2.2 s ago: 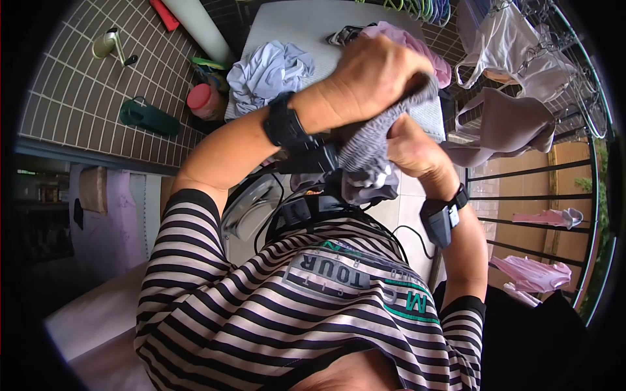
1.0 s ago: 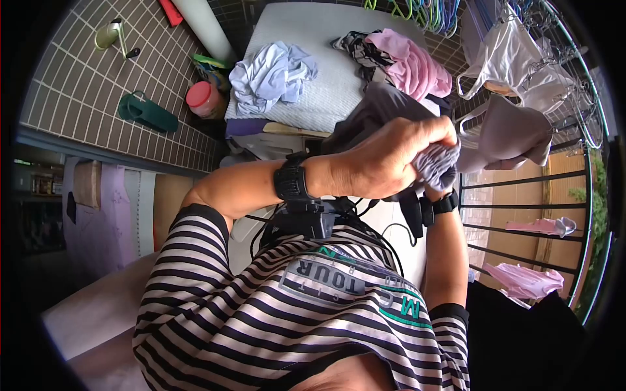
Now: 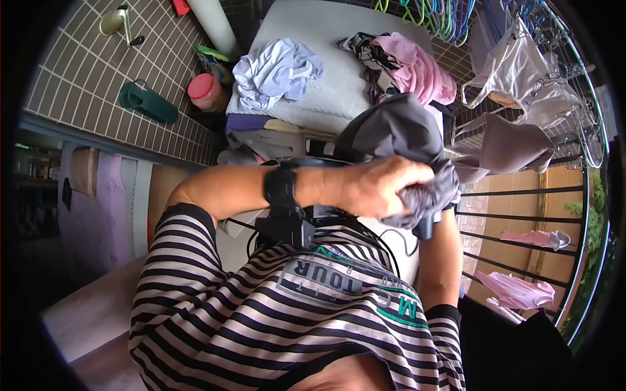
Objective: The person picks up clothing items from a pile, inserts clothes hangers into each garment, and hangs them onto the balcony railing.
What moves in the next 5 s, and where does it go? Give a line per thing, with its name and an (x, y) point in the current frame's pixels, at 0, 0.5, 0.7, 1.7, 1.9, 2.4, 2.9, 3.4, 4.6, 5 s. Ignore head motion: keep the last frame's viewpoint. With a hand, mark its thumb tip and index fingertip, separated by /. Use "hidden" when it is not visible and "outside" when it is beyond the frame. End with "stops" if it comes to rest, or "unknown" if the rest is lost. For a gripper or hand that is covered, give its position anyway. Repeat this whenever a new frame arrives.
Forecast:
gray boxer shorts: (406, 142) (399, 144) (416, 153) (355, 131) (369, 173) (343, 110) (291, 101) (283, 97) (471, 282) (482, 295)
dark green wire hanger: hidden hidden hidden hidden hidden outside outside outside (514, 280) (511, 299)
left hand: (413, 205)/(433, 181) (413, 226)/(431, 213) (408, 232)/(422, 216) (387, 99)/(362, 82) (401, 182)/(389, 148) (287, 93)/(273, 80) (283, 106)/(291, 92) (274, 96)/(288, 86) (460, 249)/(482, 240) (492, 268)/(505, 269)
right hand: (394, 139)/(398, 120) (386, 138)/(392, 115) (389, 131)/(395, 108) (439, 188)/(442, 175) (426, 166)/(435, 94) (384, 104)/(394, 93) outside outside (517, 275)/(510, 273) (505, 296)/(502, 300)

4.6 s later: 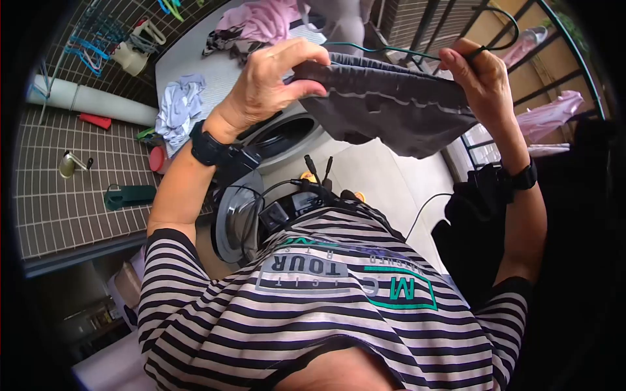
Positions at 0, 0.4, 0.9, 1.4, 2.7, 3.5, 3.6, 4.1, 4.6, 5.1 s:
gray boxer shorts: (383, 108) (440, 117) (474, 102) (509, 122) (558, 295) hidden hidden hidden hidden hidden
dark green wire hanger: (430, 55) (480, 89) (508, 83) (542, 114) (581, 283) hidden hidden hidden hidden hidden
floral patterned underwear: (247, 57) (247, 57) (247, 57) (247, 57) (247, 57) (247, 57) (247, 57) (247, 57) (221, 67) (199, 71)
left hand: (320, 89)/(320, 58) (417, 79)/(428, 64) (468, 72)/(463, 62) (484, 74)/(489, 62) (501, 139)/(500, 137) (417, 114)/(414, 109) (379, 99)/(376, 95) (264, 70)/(257, 58) (205, 104)/(209, 92) (204, 72)/(199, 64)
right hand: (442, 53)/(446, 65) (478, 98)/(485, 108) (514, 95)/(512, 95) (550, 173)/(551, 163) (577, 307)/(575, 310) (519, 239)/(520, 241) (502, 241)/(504, 242) (347, 109)/(344, 107) (263, 32)/(257, 21) (246, 33)/(244, 30)

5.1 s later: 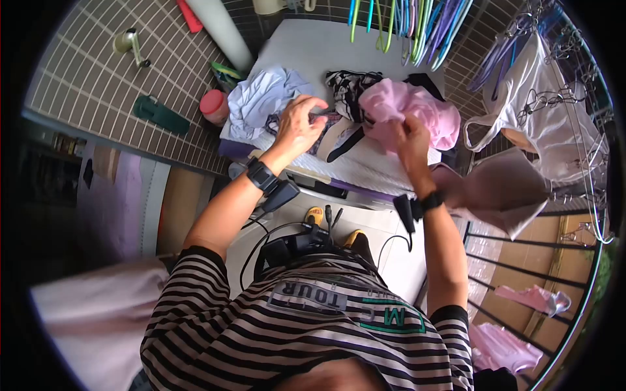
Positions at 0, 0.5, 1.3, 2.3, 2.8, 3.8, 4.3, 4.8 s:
pink child's shirt: (409, 112) (379, 158) (345, 73) (357, 134) (316, 132) (309, 148) stops
floral patterned underwear: (318, 135) (290, 130) (290, 130) hidden hidden hidden hidden hidden
left hand: (320, 119)/(323, 106) (358, 144)/(362, 129) (189, 22)/outside (315, 120)/(318, 102) (238, 91)/(250, 83) (252, 140)/(268, 129) (252, 152)/(268, 136) (255, 154)/(270, 137)
right hand: (392, 123)/(393, 115) (341, 194)/(337, 180) (524, 85)/(490, 50) (369, 76)/(382, 76) (360, 95)/(366, 94) outside outside outside

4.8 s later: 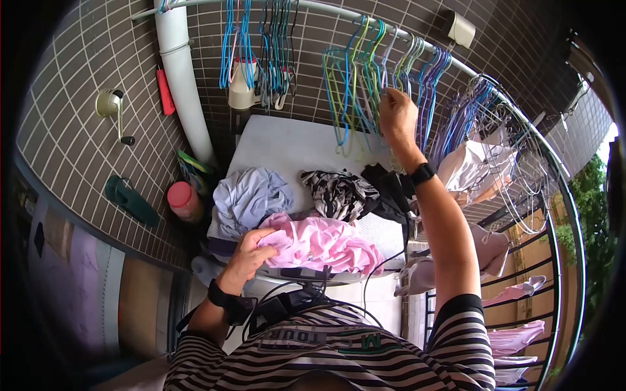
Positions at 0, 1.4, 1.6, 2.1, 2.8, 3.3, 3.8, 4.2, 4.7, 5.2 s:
pink child's shirt: (318, 244) (329, 244) (329, 244) (328, 244) (346, 238) (362, 230) (366, 236) (361, 231) (347, 226) (340, 236)
pale blue wire hanger: (384, 86) (400, 111) (409, 125) (403, 192) (428, 203) (432, 195) (427, 194) (420, 201) (408, 246) (419, 190)
left hand: (276, 253)/(286, 236) (299, 235)/(304, 231) (300, 235)/(305, 232) (302, 227)/(307, 224) (355, 191)/(359, 164) (414, 150)/(403, 137) (401, 138)/(390, 137) (377, 127)/(369, 129) (351, 154)/(347, 132) (334, 191)/(345, 162)
right hand: (387, 96)/(386, 95) (398, 111)/(393, 111) (413, 115)/(403, 110) (408, 231)/(407, 227) (434, 261)/(431, 258) (429, 258)/(425, 254) (427, 259)/(422, 254) (426, 250)/(422, 245) (422, 290)/(423, 280) (471, 247)/(457, 231)

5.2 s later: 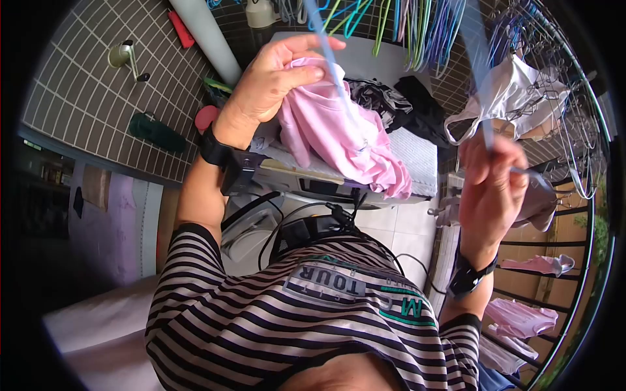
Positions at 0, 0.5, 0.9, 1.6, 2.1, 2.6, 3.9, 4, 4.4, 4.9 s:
pink child's shirt: (337, 132) (321, 127) (333, 108) (363, 118) (357, 131) (388, 135) outside outside outside outside
pale blue wire hanger: (430, 68) (409, 52) (379, 43) (402, 68) (421, 116) (445, 92) (493, 387) outside outside hidden
left hand: (326, 75)/(342, 45) (314, 57)/(332, 18) (281, 25)/(288, 10) (286, 17)/(292, 13) (311, 41)/(315, 46) (364, 75)/(365, 59) (476, 376)/(500, 370) (480, 374)/(501, 369) (503, 334)/(510, 333) (502, 323)/(505, 320)
right hand: (508, 167)/(488, 138) (505, 50)/(462, 23) (455, 74)/(438, 68) (476, 108)/(465, 102) (450, 127)/(440, 122) (458, 92)/(456, 90) outside outside outside outside

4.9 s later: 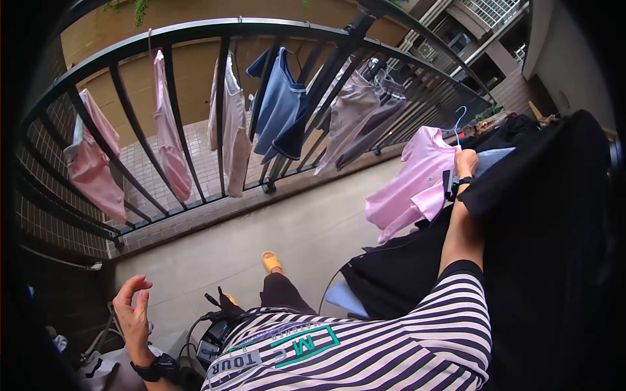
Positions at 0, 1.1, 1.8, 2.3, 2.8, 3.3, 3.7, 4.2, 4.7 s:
pink child's shirt: (416, 184) (411, 118) hidden hidden hidden hidden hidden hidden hidden
black boxer shorts: (97, 376) (97, 376) (97, 376) (97, 376) (97, 376) (101, 379) (113, 385) hidden outside
left hand: (145, 291)/(141, 278) (212, 243)/(205, 236) (200, 347)/(190, 340) outside outside unknown
right hand: (457, 148)/(461, 155) (418, 92)/(424, 100) (310, 237)/(317, 237) (204, 323)/(206, 322) unknown

